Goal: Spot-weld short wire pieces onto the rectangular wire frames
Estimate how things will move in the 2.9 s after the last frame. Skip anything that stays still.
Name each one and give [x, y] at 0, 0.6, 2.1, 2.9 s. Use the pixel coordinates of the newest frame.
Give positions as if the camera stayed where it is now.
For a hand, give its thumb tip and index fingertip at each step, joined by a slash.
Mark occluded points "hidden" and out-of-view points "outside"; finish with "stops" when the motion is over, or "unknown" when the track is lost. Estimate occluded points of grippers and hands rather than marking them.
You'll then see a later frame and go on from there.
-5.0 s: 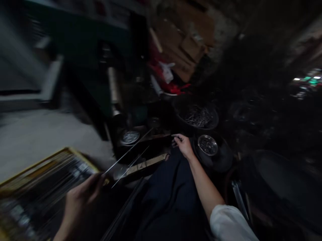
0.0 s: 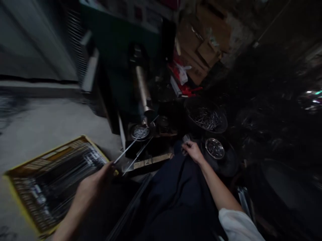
rectangular wire frame: hidden [140, 143] [145, 132] [152, 125]
short wire piece: [184, 143] [137, 149] [146, 130] [150, 126]
right hand: [180, 146]/[181, 148] [136, 146]/[139, 149] [145, 129]/[147, 131] [151, 126]/[151, 131]

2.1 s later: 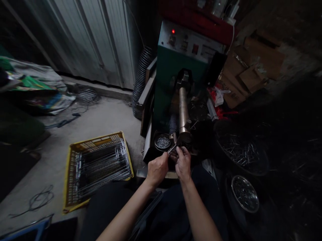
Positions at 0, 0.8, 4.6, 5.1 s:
rectangular wire frame: [174, 148] [182, 143] hidden hidden
U-shaped wire piece: hidden hidden [243, 162] [217, 226]
left hand: [164, 158]/[166, 160] [169, 151]/[169, 154] unknown
right hand: [177, 147]/[177, 149] [182, 145]/[181, 150] [243, 160]/[241, 159] [217, 224]/[217, 220]

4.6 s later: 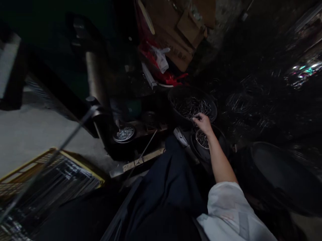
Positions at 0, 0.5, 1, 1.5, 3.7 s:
rectangular wire frame: hidden hidden hidden [139, 189] [142, 178]
U-shaped wire piece: [194, 119] [180, 178] [189, 175] [175, 158] [130, 141]
right hand: [194, 117]/[193, 117] [179, 177]/[180, 173] [190, 165]/[193, 165] [176, 141]/[178, 143] [129, 131]/[138, 131]

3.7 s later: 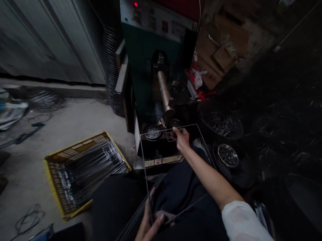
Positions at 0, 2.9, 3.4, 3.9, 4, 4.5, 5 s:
rectangular wire frame: [177, 167] hidden hidden hidden [164, 167] [166, 158] [168, 153]
U-shaped wire piece: [172, 135] hidden hidden hidden [157, 134] [159, 129] [159, 126]
straight wire crosspiece: hidden hidden hidden [232, 166] [236, 166] [167, 156] [171, 154]
right hand: [174, 127]/[178, 129] [228, 146]/[227, 146] [222, 169]/[223, 166] [230, 167]/[228, 164] [236, 166]/[233, 164] [186, 197]/[172, 172] [184, 186]/[173, 167]

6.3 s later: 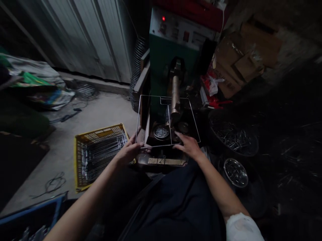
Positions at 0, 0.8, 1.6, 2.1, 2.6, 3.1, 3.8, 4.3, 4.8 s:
rectangular wire frame: [168, 120] [167, 108] [161, 146] [165, 150] [168, 154] [172, 158] [155, 150] [152, 146] [151, 144]
U-shaped wire piece: [166, 101] [166, 91] [165, 119] hidden hidden hidden hidden hidden hidden
straight wire crosspiece: [170, 124] [168, 112] [166, 150] hidden hidden hidden hidden hidden hidden
short wire piece: hidden hidden hidden hidden [239, 170] [216, 159] [172, 138] [169, 133] [170, 131]
left hand: [144, 145]/[139, 129] [144, 127]/[141, 114] unknown
right hand: [174, 147]/[174, 132] [175, 129]/[177, 117] [191, 171]/[192, 171] [221, 170]/[216, 173] [236, 171]/[235, 170] [217, 158]/[216, 160] [171, 137]/[173, 140] [168, 133]/[170, 135] [170, 131]/[172, 133]

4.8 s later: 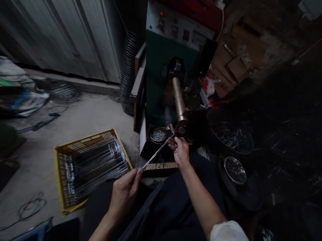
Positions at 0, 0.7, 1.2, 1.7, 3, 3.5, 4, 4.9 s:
rectangular wire frame: [157, 153] [164, 146] [165, 147] [167, 143] hidden hidden hidden [177, 135]
short wire piece: hidden hidden hidden hidden hidden [234, 169] [222, 157] [176, 142]
left hand: [142, 172]/[137, 185] [150, 164]/[145, 176] [153, 165]/[153, 159] [154, 159]/[151, 164] unknown
right hand: [175, 137]/[177, 138] [179, 132]/[179, 135] [190, 128]/[187, 129] [182, 124]/[180, 130] [217, 162]/[216, 162] [231, 169]/[230, 168] [219, 156]/[218, 156] [176, 141]/[177, 143]

